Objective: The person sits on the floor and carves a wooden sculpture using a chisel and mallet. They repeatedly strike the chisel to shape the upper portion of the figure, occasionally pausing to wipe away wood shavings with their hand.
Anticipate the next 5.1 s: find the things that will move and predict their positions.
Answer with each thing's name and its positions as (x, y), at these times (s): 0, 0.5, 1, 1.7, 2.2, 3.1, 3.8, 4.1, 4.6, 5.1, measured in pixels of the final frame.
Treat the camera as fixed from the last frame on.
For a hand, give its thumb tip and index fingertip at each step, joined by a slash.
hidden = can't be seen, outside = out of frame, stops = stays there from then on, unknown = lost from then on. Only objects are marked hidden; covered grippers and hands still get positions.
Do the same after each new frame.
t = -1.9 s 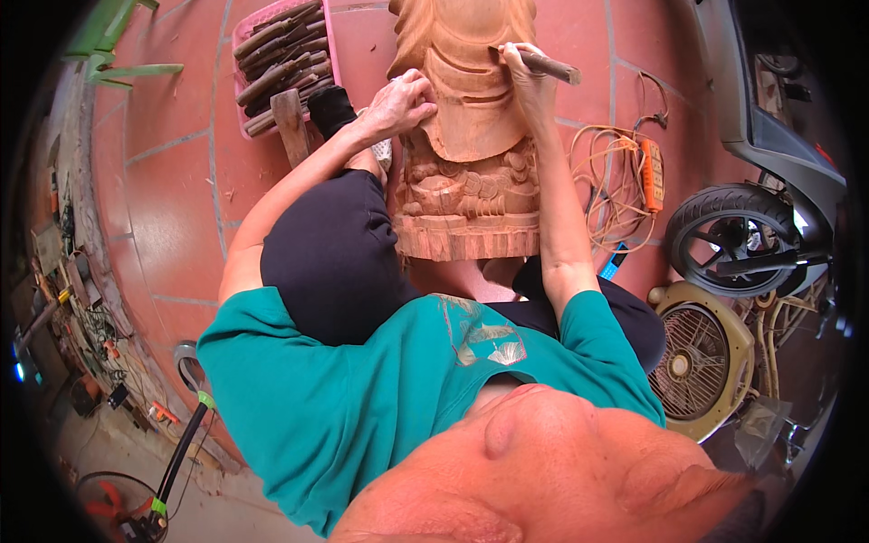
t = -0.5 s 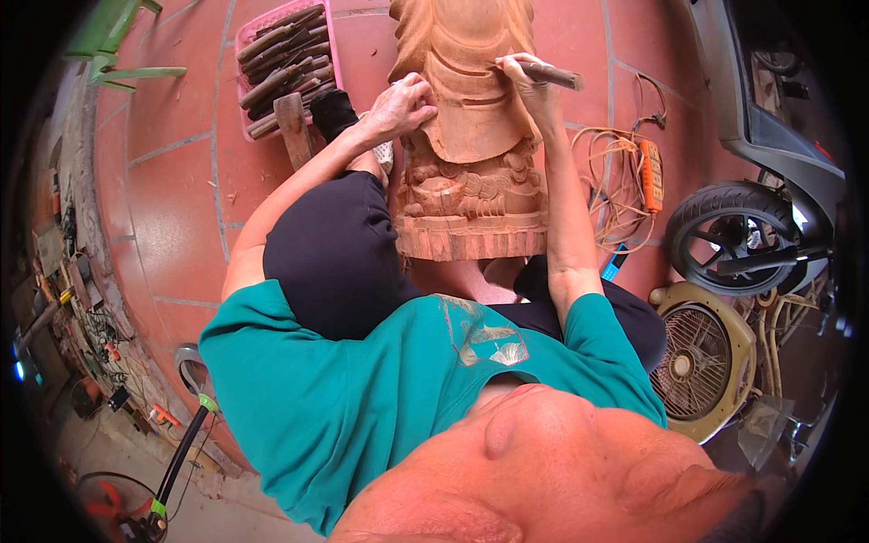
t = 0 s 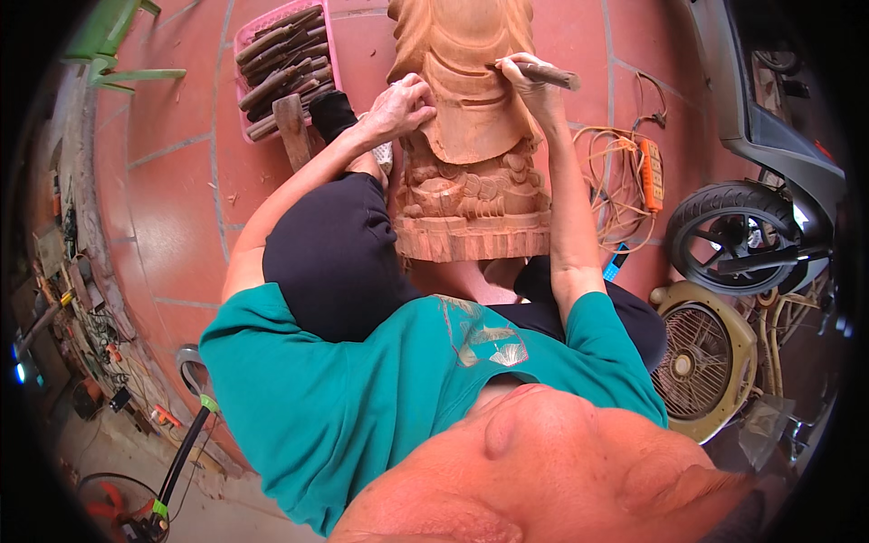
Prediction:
wood-handled carving chisel: (538, 72) (537, 73) (536, 72) (539, 70) (535, 76) (529, 73) (522, 77) (527, 65) stops

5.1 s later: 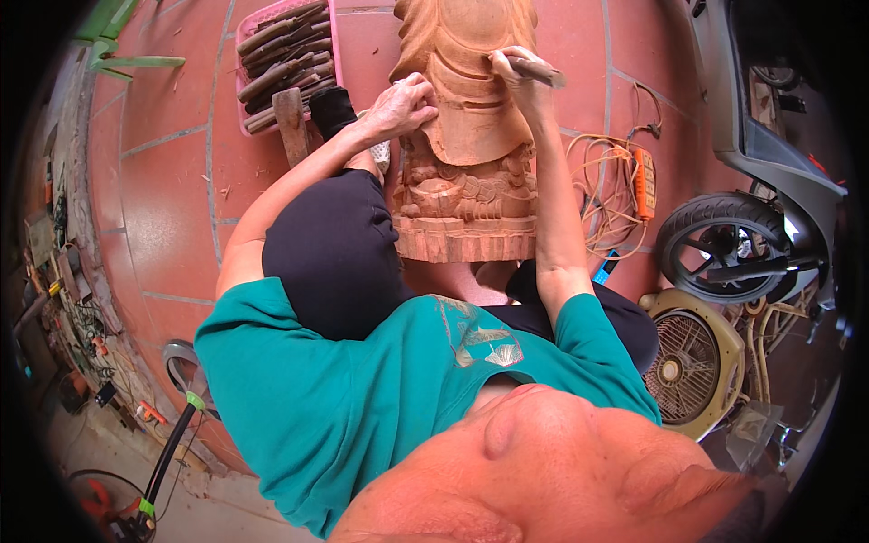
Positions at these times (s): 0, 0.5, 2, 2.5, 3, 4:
wood-handled carving chisel: (530, 68) (533, 68) (526, 76) (524, 76) (528, 78) (509, 71)

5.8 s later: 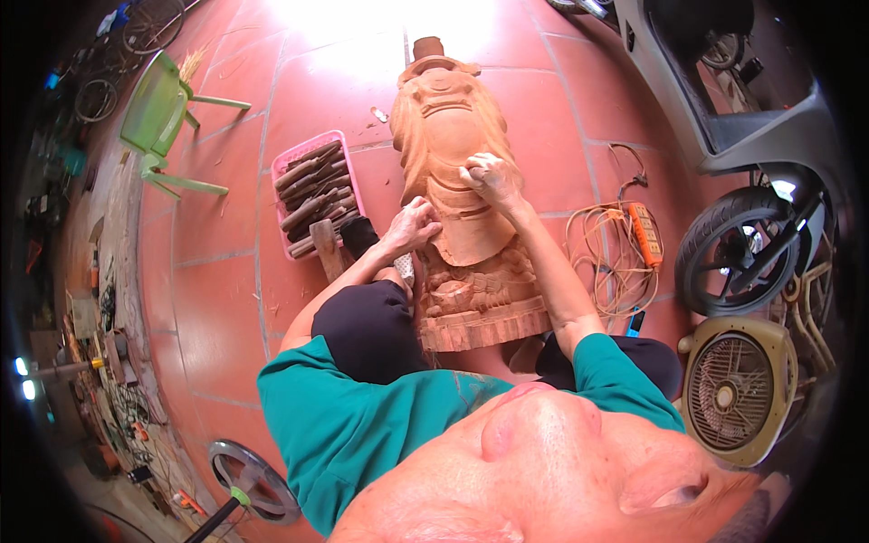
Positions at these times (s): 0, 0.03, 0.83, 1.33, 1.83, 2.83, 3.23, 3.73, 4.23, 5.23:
wood-handled carving chisel: (479, 171) (480, 173) (507, 162) (505, 162) (502, 162) (531, 166) (462, 202) (446, 174) (466, 147) (467, 150)
left hand: (439, 227)/(433, 220) (439, 226)/(433, 219) (438, 222)/(432, 217) (440, 222)/(436, 216) (440, 222)/(435, 217) (436, 213)/(434, 205) (475, 207)/(475, 179) (461, 179)/(466, 168) (480, 160)/(480, 151) (480, 168)/(483, 160)
right hand: (460, 168)/(466, 169) (461, 170)/(468, 173) (477, 165)/(481, 173) (476, 166)/(478, 173) (472, 162)/(477, 170) (498, 169)/(496, 169) (484, 184)/(479, 176) (485, 174)/(494, 163) (480, 169)/(487, 158) (480, 166)/(489, 156)

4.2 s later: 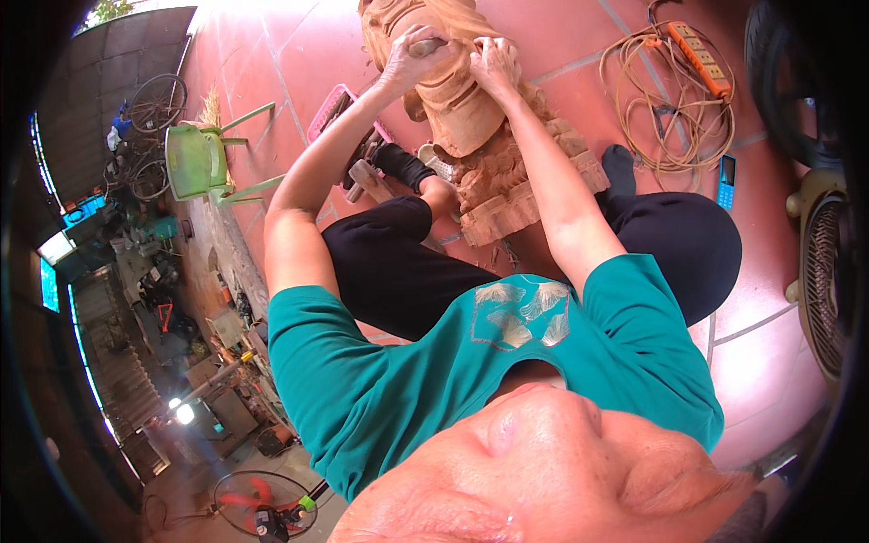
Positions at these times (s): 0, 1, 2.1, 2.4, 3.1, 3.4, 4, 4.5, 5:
wood-handled carving chisel: (429, 46) (427, 50) (426, 49) (415, 60) (408, 41) (422, 55) (404, 48) (424, 34) (419, 26)
left hand: (450, 50)/(447, 42) (451, 58)/(450, 49) (445, 55)/(444, 47) (436, 67)/(437, 59) (432, 47)/(430, 39) (445, 58)/(444, 49) (427, 52)/(430, 44) (442, 38)/(442, 33) (441, 29)/(442, 24)

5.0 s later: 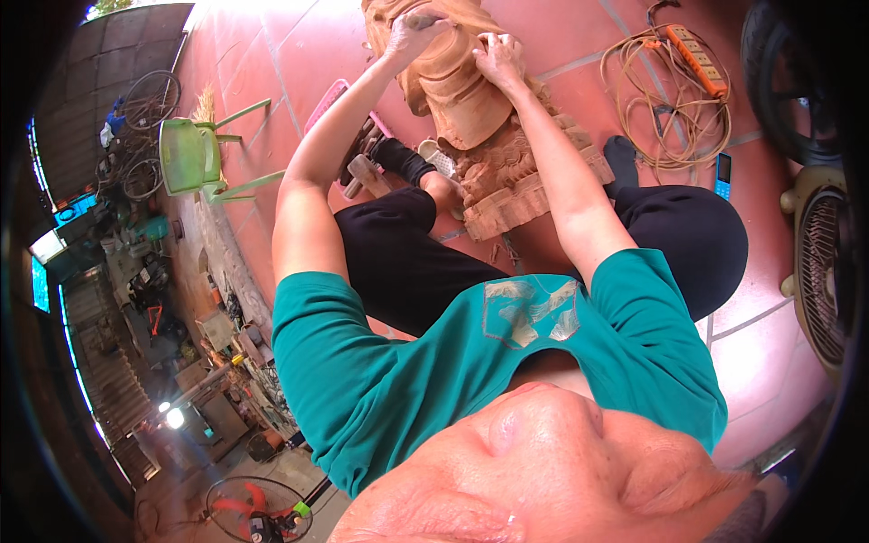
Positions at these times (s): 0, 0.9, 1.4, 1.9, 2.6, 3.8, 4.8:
wood-handled carving chisel: (425, 20) (421, 18) (440, 30) (446, 25) (448, 18) (443, 44) (420, 55)
left hand: (447, 24)/(448, 19) (440, 25)/(442, 21) (459, 34)/(455, 27) (460, 30)/(459, 26) (464, 28)/(462, 23) (463, 50)/(462, 40) (441, 58)/(441, 51)

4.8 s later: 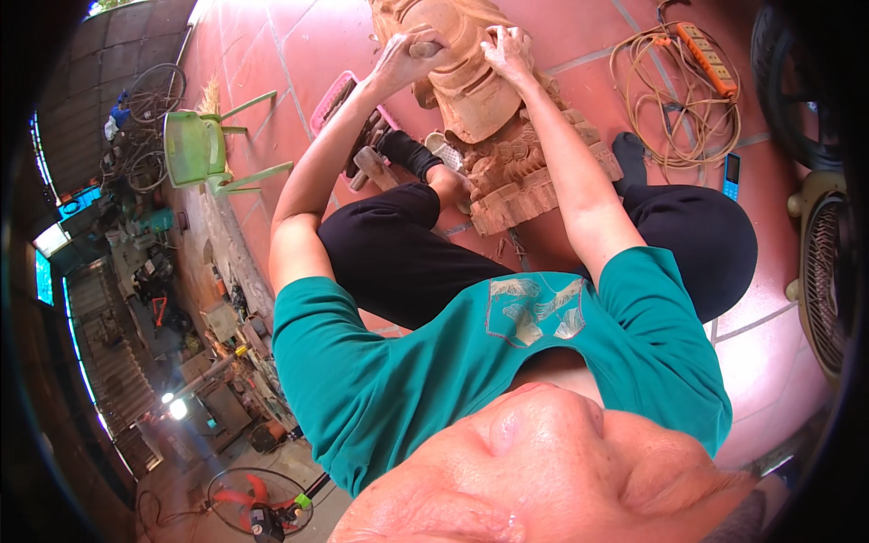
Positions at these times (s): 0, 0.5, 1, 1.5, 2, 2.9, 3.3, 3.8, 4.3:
left hand: (447, 52)/(447, 45) (447, 67)/(449, 55) (449, 68)/(453, 55) (452, 61)/(455, 49) (445, 55)/(446, 48) (447, 52)/(450, 42) (437, 60)/(439, 50) (445, 63)/(443, 56) (466, 46)/(465, 35)

